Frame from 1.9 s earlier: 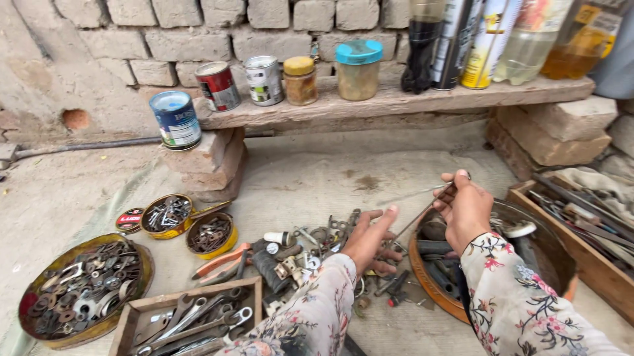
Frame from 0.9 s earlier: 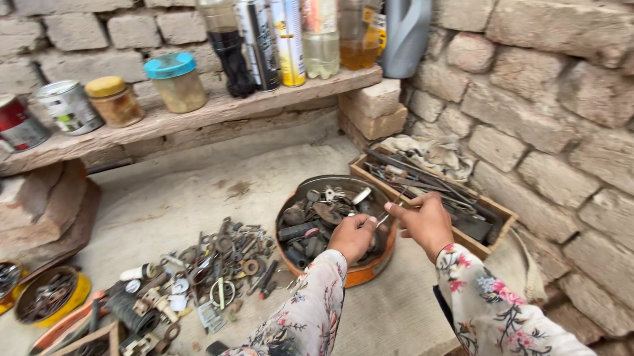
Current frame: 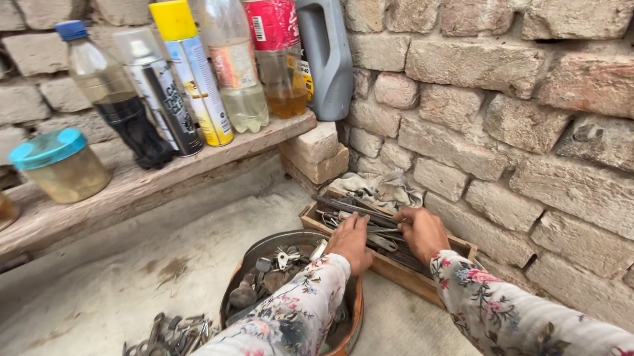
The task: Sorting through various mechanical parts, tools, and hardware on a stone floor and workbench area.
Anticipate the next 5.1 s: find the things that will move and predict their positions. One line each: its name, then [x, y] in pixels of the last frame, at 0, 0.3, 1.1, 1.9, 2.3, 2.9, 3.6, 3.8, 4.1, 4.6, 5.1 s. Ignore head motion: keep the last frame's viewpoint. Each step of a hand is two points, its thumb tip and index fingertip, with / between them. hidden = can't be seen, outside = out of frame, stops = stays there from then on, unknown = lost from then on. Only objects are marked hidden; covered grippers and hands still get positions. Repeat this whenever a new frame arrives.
left hand: [372, 252]/[365, 213] [381, 264]/[364, 218] [364, 271]/[344, 232] outside outside outside outside outside outside outside outside
right hand: [402, 226]/[397, 218] [408, 217]/[406, 209] [404, 228]/[400, 220] [199, 340]/[196, 333] [172, 347]/[184, 316] [207, 311]/[206, 317] [204, 314]/[204, 307] [160, 353]/outside outside/[185, 351] [175, 341]/[173, 342] outside

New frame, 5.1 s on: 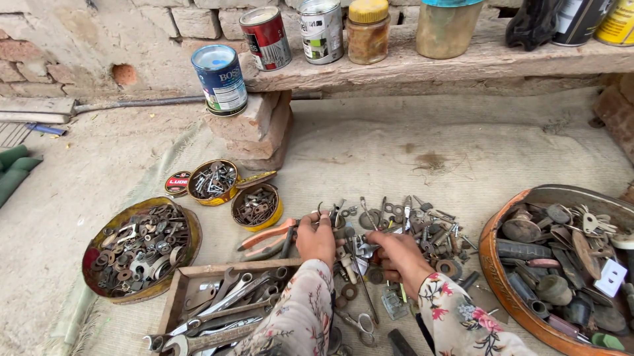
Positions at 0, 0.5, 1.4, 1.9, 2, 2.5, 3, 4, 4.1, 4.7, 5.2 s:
bunch of rusty wrenches: [319, 218] [298, 213] [207, 270] [248, 273] [253, 265] [274, 253] [253, 281] hidden hidden hidden hidden
short grey metal bar: hidden hidden hidden hidden hidden hidden hidden [344, 203] [349, 204] [241, 265] hidden
left hand: [326, 212]/[325, 215] [289, 208]/[299, 195] [185, 247]/[198, 232] [239, 254]/[230, 248] [236, 252]/[230, 255] [264, 270]/[265, 260] [230, 242]/[250, 247] [217, 278]/[200, 275] [224, 275]/[211, 274] [162, 250]/[168, 262] [220, 237]/[225, 253]
right hand: [372, 235]/[370, 245] [364, 240]/[354, 252] [221, 271]/[213, 272] [271, 271]/[267, 268] [273, 264]/[270, 261] [304, 241]/[297, 236] [258, 243]/[252, 242] [320, 208]/[344, 210] [333, 210]/[360, 217] [250, 263]/[254, 260] [333, 230]/[337, 227]

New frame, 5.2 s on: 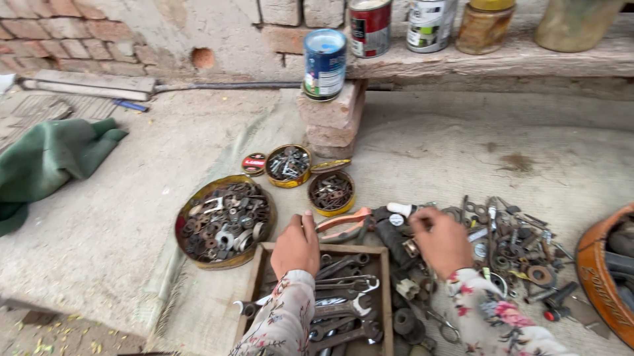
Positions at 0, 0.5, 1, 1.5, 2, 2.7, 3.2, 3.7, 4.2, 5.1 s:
shiny silver wrench: [477, 235] [477, 235] [464, 225] [453, 215] [370, 219] [332, 277] [326, 271] hidden hidden hidden
long rusty metal rod: hidden hidden hidden [527, 231] [495, 237] [425, 266] [424, 286] [389, 280] [388, 285] [415, 313]
dark metal pincers: hidden hidden hidden hidden hidden hidden hidden hidden [285, 256] [313, 228]
left hand: [307, 213]/[305, 229] [466, 239]/[465, 229] [463, 234]/[455, 221] [453, 224]/[451, 232] [374, 226]/[365, 216] [301, 259]/[300, 254] [303, 246]/[299, 243] [270, 212]/[270, 215] [294, 267]/[290, 257] [305, 211]/[309, 216]
right hand: [415, 220]/[417, 218] [482, 249]/[497, 243] [494, 245]/[518, 244] [527, 232]/[525, 239] [502, 243]/[486, 237] [428, 268]/[416, 261] [418, 268]/[406, 269] [380, 264]/[370, 264] [374, 270]/[367, 269] [401, 292]/[388, 288]

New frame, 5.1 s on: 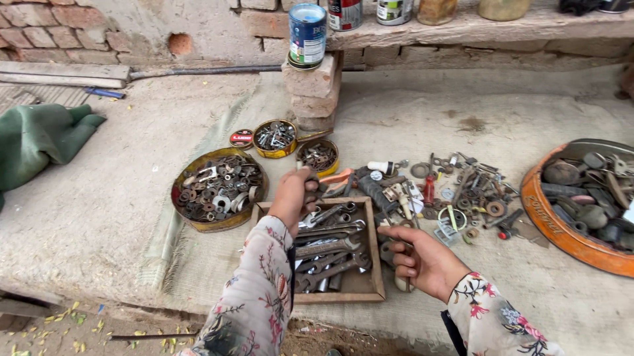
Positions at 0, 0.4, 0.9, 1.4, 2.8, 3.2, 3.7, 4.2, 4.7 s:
long rusty metal rod: [404, 247] [451, 255] [526, 288] outside outside outside hidden hidden hidden
dark metal pincers: [313, 185] [416, 236] [483, 248] [624, 280] outside outside outside outside hidden
left hand: [306, 170]/[309, 175] [425, 209]/[424, 218] [485, 226]/[481, 238] outside/[601, 291] outside outside outside outside outside
right hand: [392, 231]/[380, 231] [453, 217]/[434, 222] [518, 255]/[492, 253] outside outside outside outside outside outside

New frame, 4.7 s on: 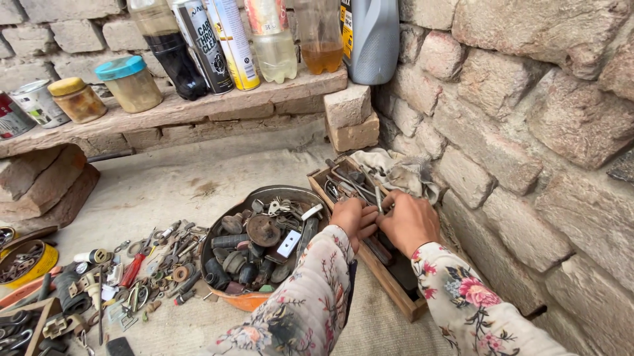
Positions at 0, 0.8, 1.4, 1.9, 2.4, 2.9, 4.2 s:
slim silver spanner: hidden hidden hidden hidden [160, 231] [160, 231] outside
left hand: [362, 202]/[369, 202] [348, 201]/[356, 200] [251, 241]/[259, 237] [161, 264]/[169, 267] [143, 260]/[151, 262] [159, 266]/[149, 269] outside
right hand: [378, 218]/[385, 206] [384, 194]/[383, 191] [258, 244]/[259, 241] [163, 273]/[167, 269] [165, 265]/[184, 262] [170, 255]/[183, 261] [8, 319]/[15, 318]

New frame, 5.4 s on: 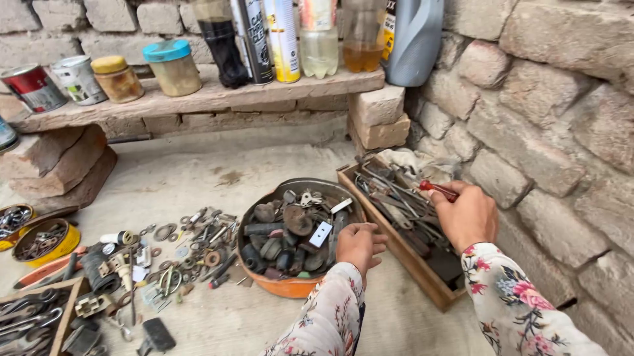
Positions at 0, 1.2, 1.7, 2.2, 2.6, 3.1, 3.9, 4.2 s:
red-handled screwdriver: [436, 190] [422, 187] stops
black ribbed rubber grip: [96, 269] [96, 269] [96, 269] [115, 259] [119, 261] [125, 229] [302, 226] [319, 228]
long thin bolt: [132, 293] [132, 293] [132, 293] [132, 293] [160, 266] [201, 219] [428, 216] [466, 219]
left hand: [367, 224]/[375, 227] [332, 224]/[332, 227] [198, 271]/[199, 271] [146, 273]/[121, 263] [136, 259]/[109, 273] [144, 234]/[123, 223] [321, 232]/[289, 234] [365, 237]/[334, 226]
right hand: [433, 192]/[440, 186] [364, 194]/[369, 184] [228, 265]/[230, 260] [162, 288]/[172, 283] [162, 290]/[172, 289] [197, 235]/[201, 242] [429, 208]/[421, 209] [470, 212]/[454, 209]

